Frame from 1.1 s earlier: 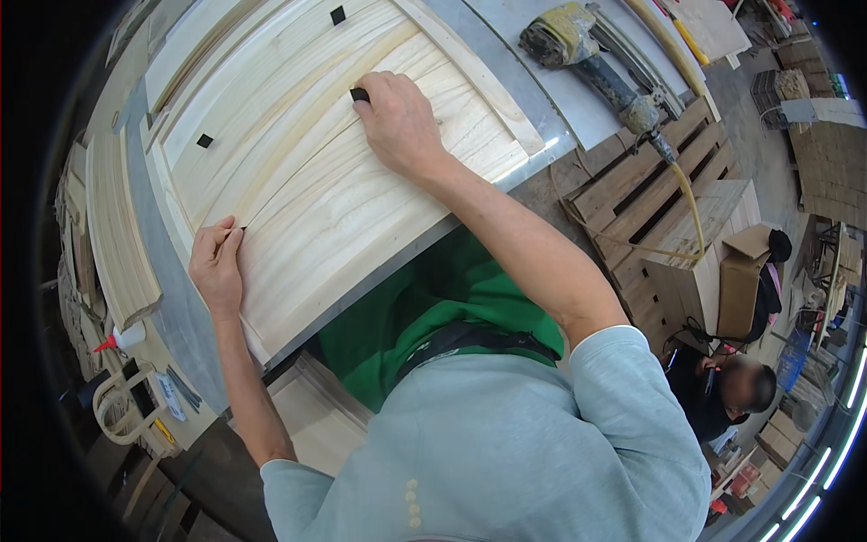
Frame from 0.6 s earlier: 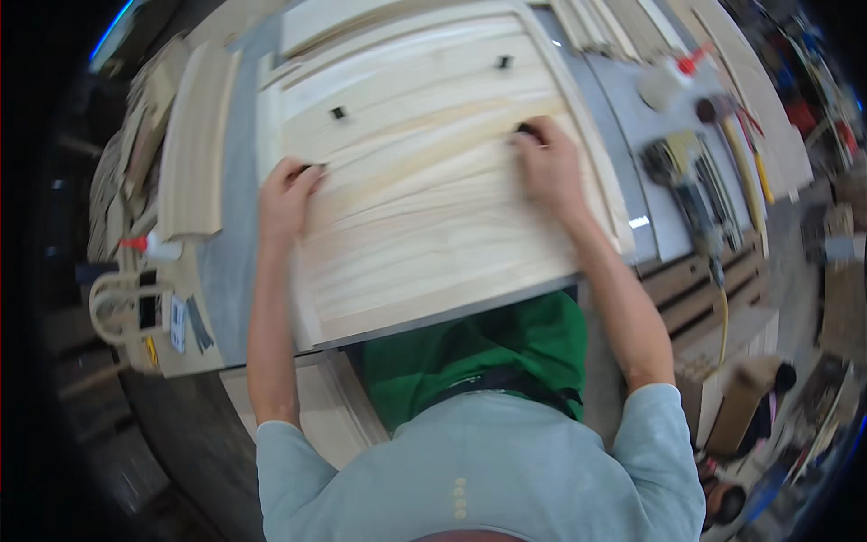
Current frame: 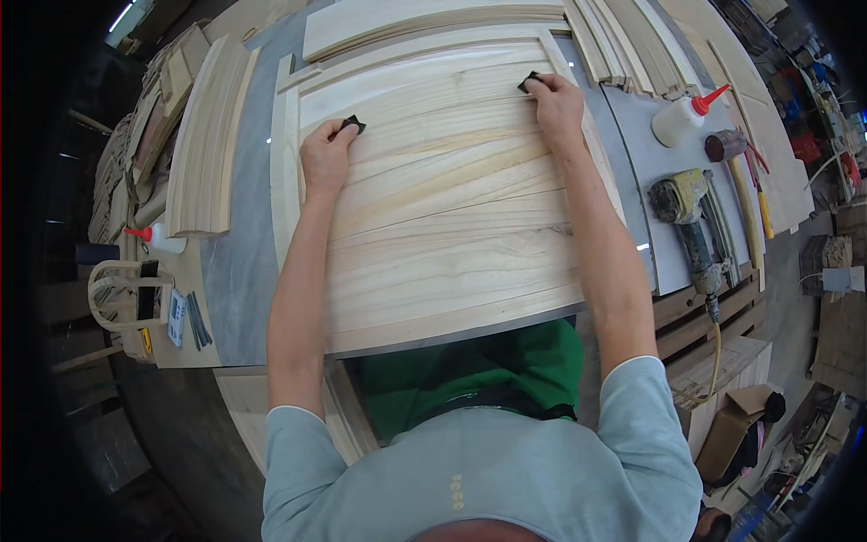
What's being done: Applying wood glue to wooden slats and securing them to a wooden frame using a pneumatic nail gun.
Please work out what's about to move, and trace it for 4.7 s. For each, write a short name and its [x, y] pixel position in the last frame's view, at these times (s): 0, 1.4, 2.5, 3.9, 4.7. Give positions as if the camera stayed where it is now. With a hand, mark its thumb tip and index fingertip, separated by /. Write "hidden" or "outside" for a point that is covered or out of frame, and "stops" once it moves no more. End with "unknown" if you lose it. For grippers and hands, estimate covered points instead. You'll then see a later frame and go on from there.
framed wooden slat panel: [440, 183] [439, 181] [413, 57] [433, 64] [371, 86]
small black block: [354, 123] hidden [266, 293] [266, 293] hidden
wooden-handled rubber mallet: [734, 169] [734, 169] [717, 164] hidden [732, 167]
left hand: [351, 127]/[348, 126] [287, 233]/[267, 213] [144, 239]/[152, 210] [154, 249]/[158, 214] [209, 258]/[216, 237]
right hand: [524, 86]/[528, 83] [590, 152]/[605, 153] [725, 193]/[732, 193] unknown

